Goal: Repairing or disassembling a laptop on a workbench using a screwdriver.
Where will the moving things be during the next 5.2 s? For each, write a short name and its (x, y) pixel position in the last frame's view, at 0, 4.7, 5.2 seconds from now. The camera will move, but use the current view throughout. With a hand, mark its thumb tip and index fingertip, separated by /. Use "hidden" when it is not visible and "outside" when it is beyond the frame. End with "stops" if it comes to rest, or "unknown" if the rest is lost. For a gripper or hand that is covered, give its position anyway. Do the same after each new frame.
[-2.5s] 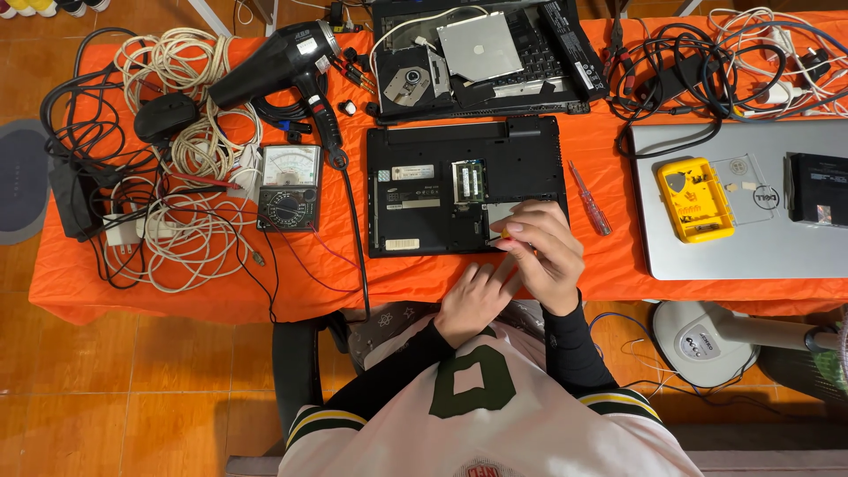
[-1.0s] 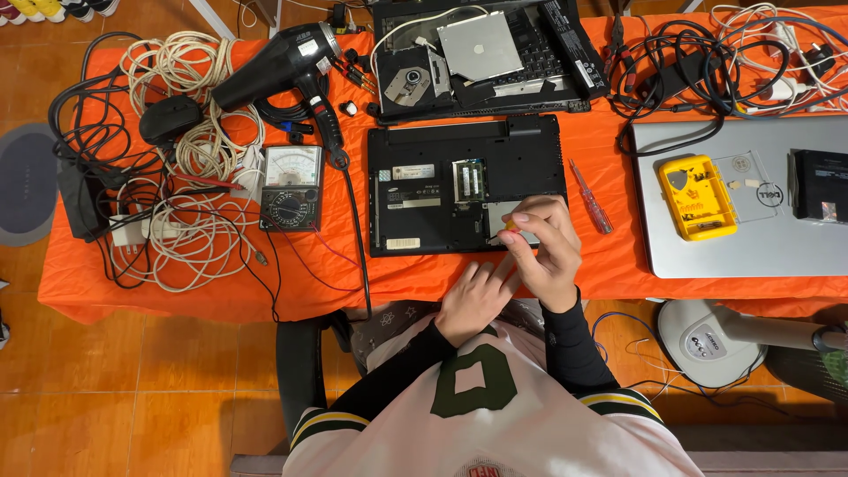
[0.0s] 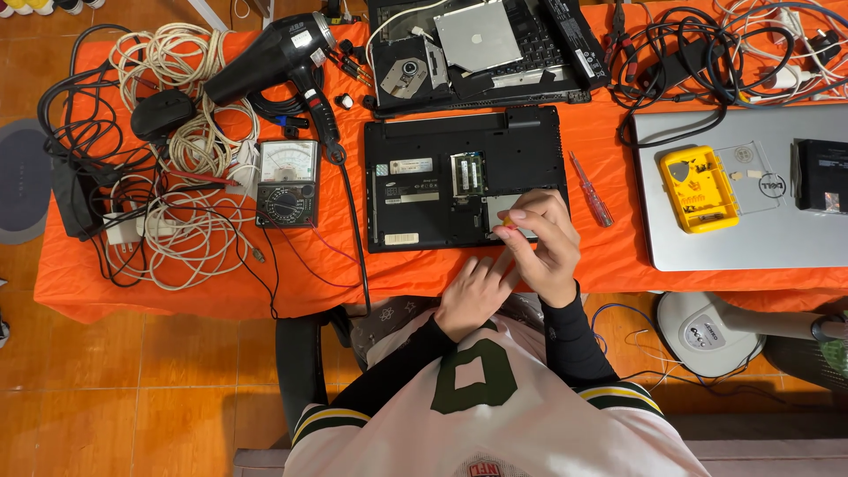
long screwdriver with yellow and red handle: (507, 224) (780, 222) (812, 204)
left hand: (501, 285)/(509, 269) (474, 298)/(480, 280) (470, 306)/(477, 288)
right hand: (493, 229)/(510, 209) (816, 221)/(793, 230) outside

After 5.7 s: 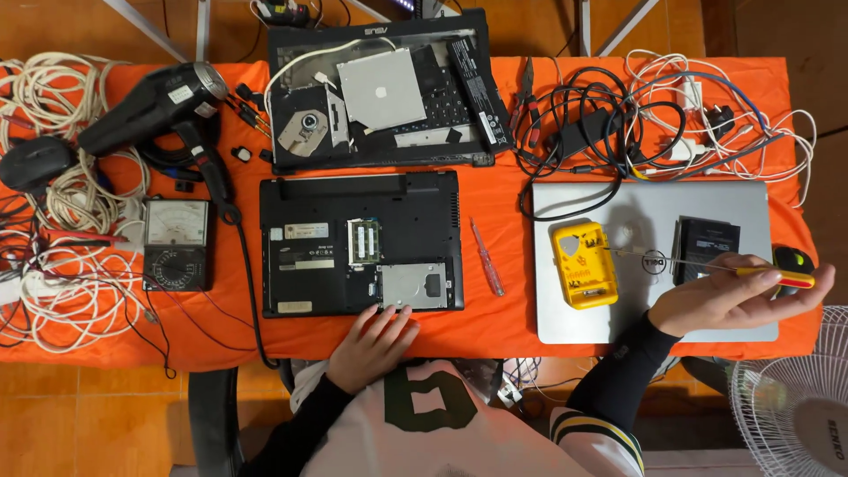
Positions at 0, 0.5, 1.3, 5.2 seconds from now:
left hand: (399, 337)/(411, 321) (403, 342)/(416, 324) (395, 341)/(407, 325) (407, 322)/(412, 316)
right hand: (783, 272)/(822, 273) (789, 285)/(830, 292) (755, 279)/(746, 272) unknown

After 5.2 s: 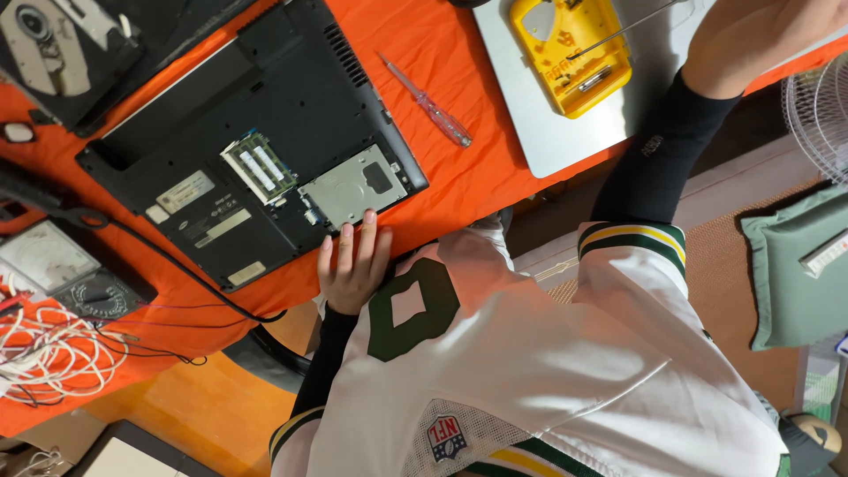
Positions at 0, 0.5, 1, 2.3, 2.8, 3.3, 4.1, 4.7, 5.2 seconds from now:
long screwdriver with yellow and red handle: hidden outside (510, 10) (558, 44) (556, 40) (567, 9) (521, 14) (502, 16) (439, 140)
left hand: (380, 233)/(381, 226) (380, 243)/(380, 226) (430, 232)/(445, 204) (442, 248)/(451, 217) (444, 245)/(451, 215) (441, 229)/(451, 198) (439, 222)/(446, 201) stops

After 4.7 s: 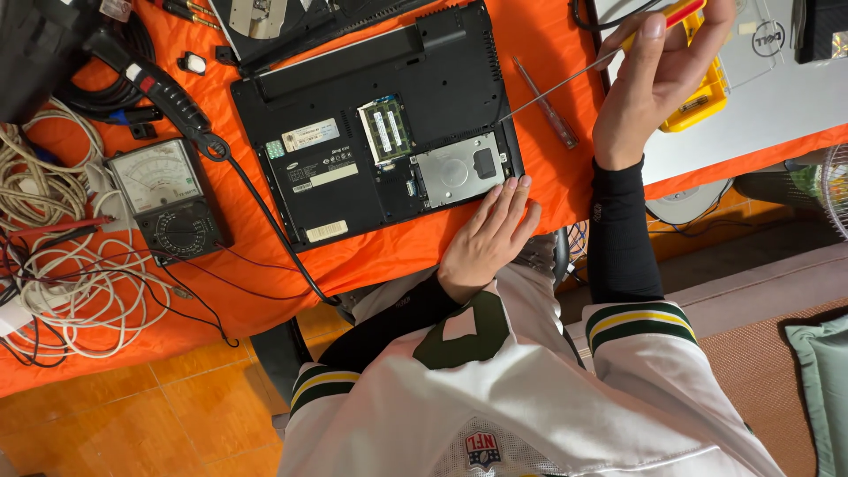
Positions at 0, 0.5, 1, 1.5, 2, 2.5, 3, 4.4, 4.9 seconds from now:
long screwdriver with yellow and red handle: (617, 49) (587, 89) (538, 107) (555, 116) (578, 90) (599, 86) (581, 99) (535, 108) (553, 113)
left hand: (518, 223)/(527, 200) (520, 224)/(530, 200) (521, 232)/(533, 201) (526, 237)/(540, 208) outside (615, 461)/outside outside (474, 260)/(485, 213) (469, 240)/(500, 208)
right hand: (655, 23)/outside (610, 76)/(644, 46) (518, 109)/(539, 79) (551, 103)/(575, 69) (591, 82)/(604, 50) (596, 84)/(610, 56) (591, 90)/(605, 60) (531, 122)/(543, 102) (558, 110)/(571, 88)

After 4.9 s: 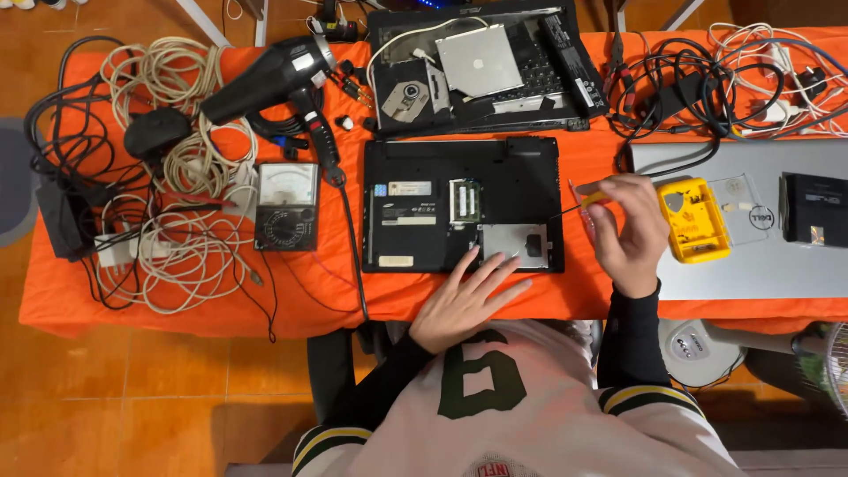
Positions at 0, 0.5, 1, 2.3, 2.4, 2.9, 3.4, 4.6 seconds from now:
long screwdriver with yellow and red handle: (586, 203) (585, 193) (587, 189) (586, 185) (587, 183) (588, 188) (593, 185) (603, 175)
left hand: (492, 301)/(527, 276) (485, 301)/(531, 282) (484, 301)/(526, 281) (512, 312)/(537, 276) (511, 312)/(536, 276) (512, 315)/(537, 279) (530, 303)/(560, 267) (495, 296)/(541, 274)
right hand: (589, 203)/(603, 186) (589, 193)/(601, 176) (601, 185)/(612, 170) (596, 185)/(606, 178) (598, 180)/(608, 175) (599, 182)/(607, 167) (610, 185)/(617, 169) (606, 174)/(619, 155)

